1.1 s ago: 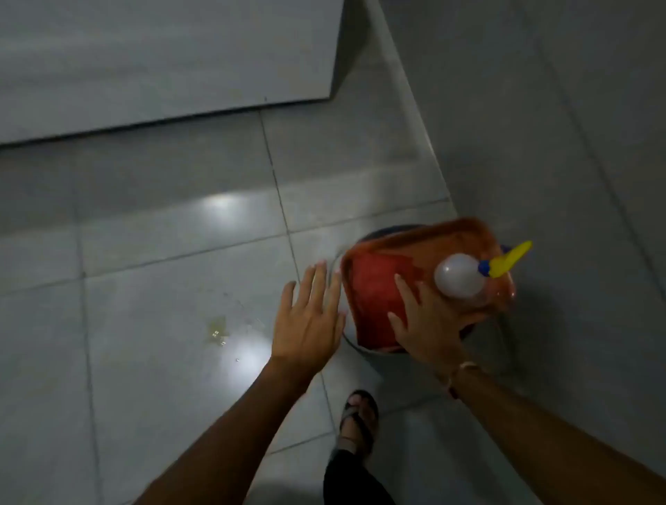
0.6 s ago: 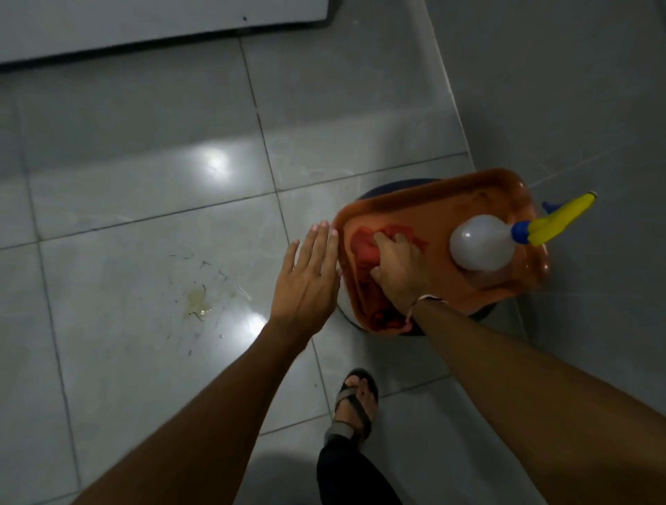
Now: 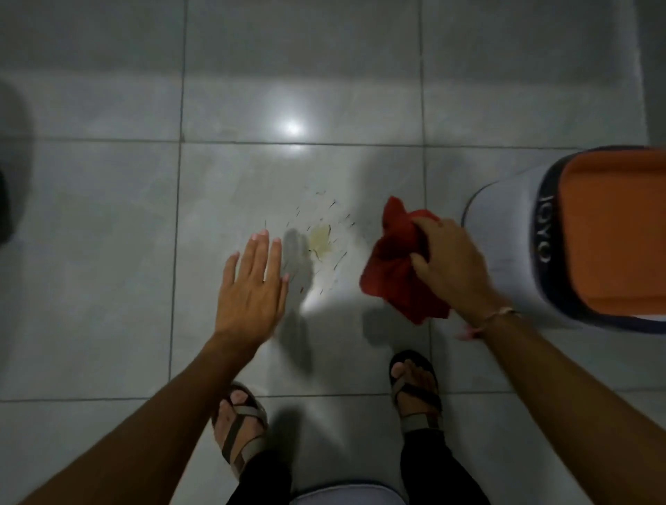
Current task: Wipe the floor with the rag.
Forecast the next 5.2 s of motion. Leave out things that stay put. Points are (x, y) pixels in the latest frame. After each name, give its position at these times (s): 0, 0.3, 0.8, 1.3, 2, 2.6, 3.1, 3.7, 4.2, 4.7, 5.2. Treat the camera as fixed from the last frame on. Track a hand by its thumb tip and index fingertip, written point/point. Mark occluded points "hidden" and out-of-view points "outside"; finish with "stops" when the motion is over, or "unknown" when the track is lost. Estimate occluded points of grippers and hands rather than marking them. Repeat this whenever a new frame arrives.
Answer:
red rag: (404, 264) (366, 269) (309, 270) (313, 215) (295, 240) (302, 246) (323, 213) (333, 212) (364, 220) (336, 235) (344, 280)
left hand: (285, 273)/(270, 241) (247, 284)/(233, 260) (237, 278)/(224, 253) (236, 277)/(225, 253) (235, 277)/(224, 253) (236, 277)/(223, 253) (236, 277)/(224, 252) (236, 277)/(225, 253) (236, 277)/(224, 252) (236, 277)/(225, 252) (265, 294)/(253, 265)
right hand: (412, 254)/(415, 219) (345, 269)/(358, 244) (291, 291)/(288, 257) (284, 228)/(293, 196) (275, 261)/(269, 231) (281, 267)/(277, 235) (293, 228)/(299, 196) (303, 225)/(311, 193) (341, 232)/(348, 201) (318, 249)/(317, 220) (361, 283)/(343, 261)

